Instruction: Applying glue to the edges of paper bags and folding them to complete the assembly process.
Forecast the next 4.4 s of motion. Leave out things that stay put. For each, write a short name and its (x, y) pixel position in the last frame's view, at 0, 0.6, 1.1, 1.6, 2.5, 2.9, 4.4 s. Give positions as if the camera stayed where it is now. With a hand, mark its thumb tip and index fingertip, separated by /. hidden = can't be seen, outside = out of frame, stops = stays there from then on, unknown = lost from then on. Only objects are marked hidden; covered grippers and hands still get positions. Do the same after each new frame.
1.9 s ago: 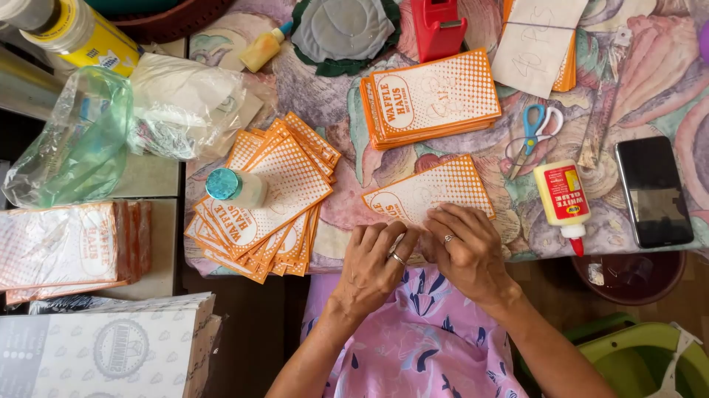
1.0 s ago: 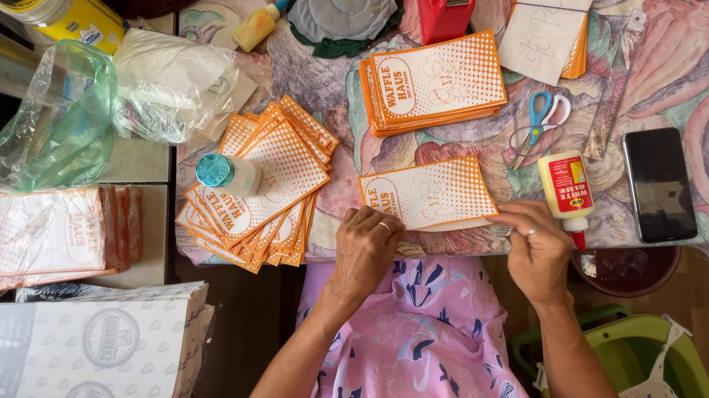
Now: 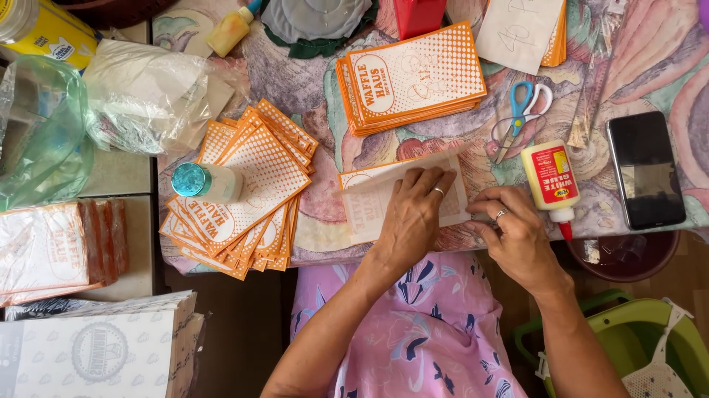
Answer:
orange and white Waffle Haus paper bag: (404, 193) (393, 166) stops
left hand: (435, 195)/(453, 175) (446, 187)/(452, 158) (458, 213)/(449, 158) (466, 200)/(452, 157) (471, 212)/(451, 156) (468, 233)/(451, 156) (467, 196)/(450, 151)
right hand: (466, 222)/(468, 210) (472, 220)/(463, 225) (469, 222)/(469, 208) (478, 230)/(475, 239) (479, 238)/(477, 239) (486, 206)/(461, 203) (533, 195)/(561, 167)

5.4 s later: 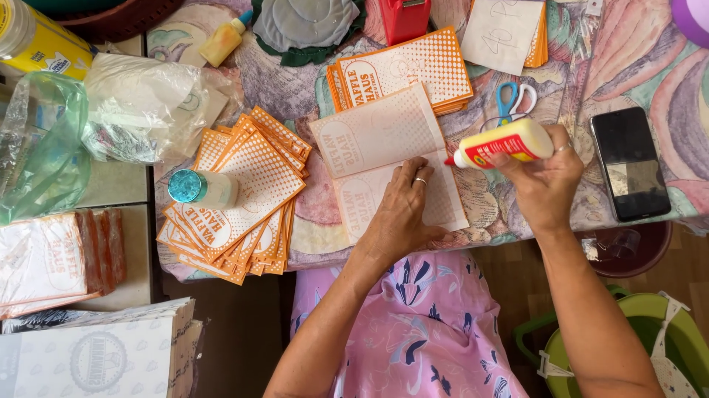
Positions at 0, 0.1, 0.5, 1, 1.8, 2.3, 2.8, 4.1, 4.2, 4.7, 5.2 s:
white glue bottle with red nozzle: (503, 146) (499, 135) (516, 184) (540, 191) (455, 218) (446, 209) (555, 182) stops
orange and white Waffle Haus paper bag: (389, 165) (389, 164) (388, 164) (388, 164) (388, 162) (388, 161) (393, 177) (397, 197) stops
left hand: (445, 237)/(432, 170) (444, 237)/(432, 169) (448, 237)/(430, 170) (445, 217)/(431, 170) (410, 196)/(430, 170) (412, 181)/(429, 171) (421, 151)/(378, 107) (369, 244)/(376, 237) (368, 245)/(375, 234) (370, 244)/(374, 236) (377, 245)/(373, 234)
right hand: (495, 153)/(523, 142) (489, 143)/(517, 126) (510, 193)/(533, 165) (541, 201)/(565, 177) (455, 229)/(476, 210) (453, 216)/(468, 197) (561, 172)/(587, 145) (458, 218)/(453, 221) (460, 223)/(453, 219) (457, 223)/(453, 221) (466, 219)/(448, 162)

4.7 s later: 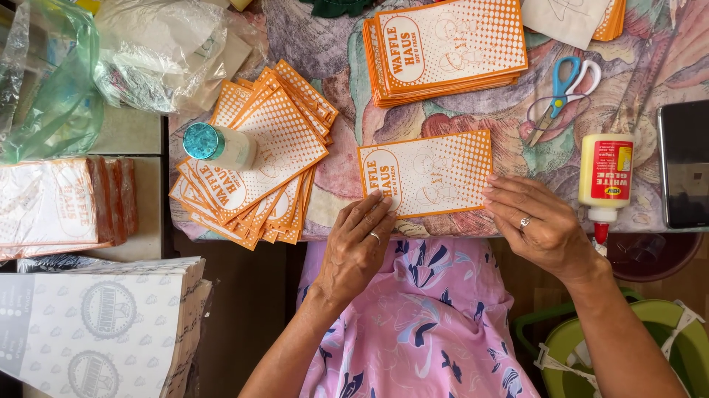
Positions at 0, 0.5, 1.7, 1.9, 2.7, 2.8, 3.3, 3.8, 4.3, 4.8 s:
orange and white Waffle Haus paper bag: (427, 176) (430, 177) (415, 181) (386, 222) (262, 148) stops
orange and white Waffle Haus paper bag: (452, 43) (452, 43) (452, 43) (452, 43) (449, 36) (450, 40) (420, 150) (420, 158) (416, 166) (415, 157)
small jar with teal foil lid: (218, 146) (218, 146) (218, 146) (214, 147) (232, 148) stops
left hand: (391, 223)/(396, 215) (400, 225)/(397, 213) (317, 162)/(290, 150) (246, 141)/(166, 131) (262, 139)/(166, 134) (254, 143)/(178, 151) (410, 193)/(419, 184) (405, 189)/(404, 190) (491, 230)/(482, 228) (461, 205)/(480, 165)
right hand: (488, 210)/(485, 207) (496, 206)/(487, 142) (407, 256)/(406, 182) (419, 230)/(388, 219) (456, 92)/(442, 48) (455, 90)/(439, 76) (430, 199)/(411, 192) (522, 178)/(492, 169) (507, 171)/(468, 129) (488, 182)/(477, 179)

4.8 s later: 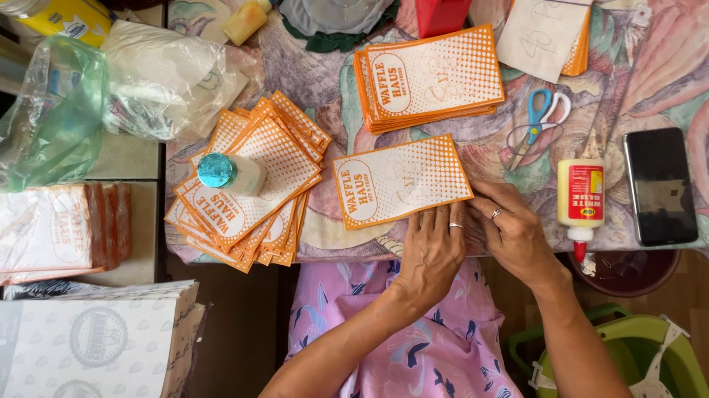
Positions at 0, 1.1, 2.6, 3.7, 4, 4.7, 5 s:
white glue bottle with red nozzle: (580, 197) (580, 197) (573, 199) (511, 143) (521, 175) (530, 191) (484, 204)
orange and white Waffle Haus paper bag: (402, 182) (399, 176) (391, 149) stops
left hand: (447, 227)/(463, 189) (456, 211)/(454, 170) (445, 199)/(426, 148) (440, 217)/(428, 142) (445, 236)/(426, 140) (437, 211)/(426, 140) (427, 170)/(429, 143)
right hand: (471, 205)/(461, 202) (466, 205)/(465, 199) (553, 194)/(576, 198) (501, 153)/(530, 131) (508, 188)/(536, 165) (519, 200)/(550, 184) (478, 211)/(505, 202)

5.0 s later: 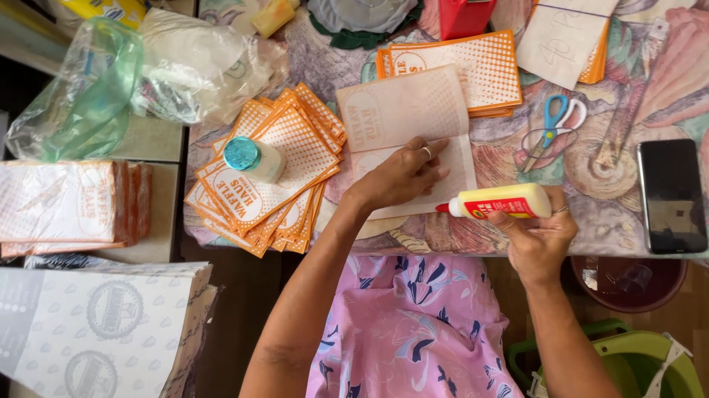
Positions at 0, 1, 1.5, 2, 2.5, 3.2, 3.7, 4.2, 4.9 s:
white glue bottle with red nozzle: (500, 203) (578, 196) stops
orange and white Waffle Haus paper bag: (408, 144) (422, 173) (419, 176) stops
left hand: (444, 168)/(446, 143) (463, 211)/(459, 210) (396, 217)/(399, 213) (393, 214)/(397, 213) (393, 215)/(396, 212) (392, 220)/(396, 209) (393, 218)/(395, 213) (441, 190)/(438, 191) (373, 171)/(358, 149)
right hand: (492, 211)/(519, 203) (580, 186)/(609, 166) (483, 202)/(471, 200) (480, 202)/(473, 203) (476, 203)/(470, 202) (483, 213)/(463, 145) (472, 209)/(461, 145) (474, 209)/(460, 139) (476, 212)/(462, 138)

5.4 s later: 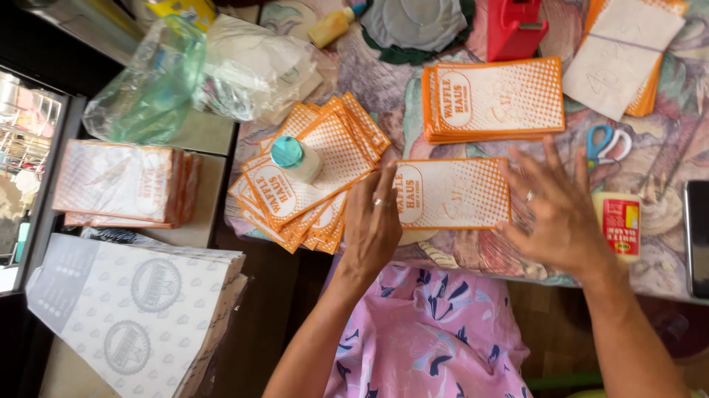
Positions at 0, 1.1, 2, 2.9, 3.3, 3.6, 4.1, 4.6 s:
orange and white Waffle Haus paper bag: (449, 193) (324, 165) stops
orange and white Waffle Haus paper bag: (498, 97) (501, 94) (467, 199) (453, 202) (445, 192) (447, 189) (439, 195) (440, 194)
left hand: (392, 189)/(393, 166) (317, 157)/(254, 134) (435, 227)/(444, 234) (492, 250)/(507, 203) (450, 229)/(487, 194) (470, 208)/(504, 185) (496, 220)/(495, 191) (487, 241)/(494, 192)
right hand: (501, 227)/(500, 165) (448, 144)/(434, 110) (557, 236)/(555, 205) (606, 219)/(625, 196) (595, 242)/(631, 225) (523, 230)/(517, 221) (507, 232)/(501, 234) (508, 235)/(509, 226)

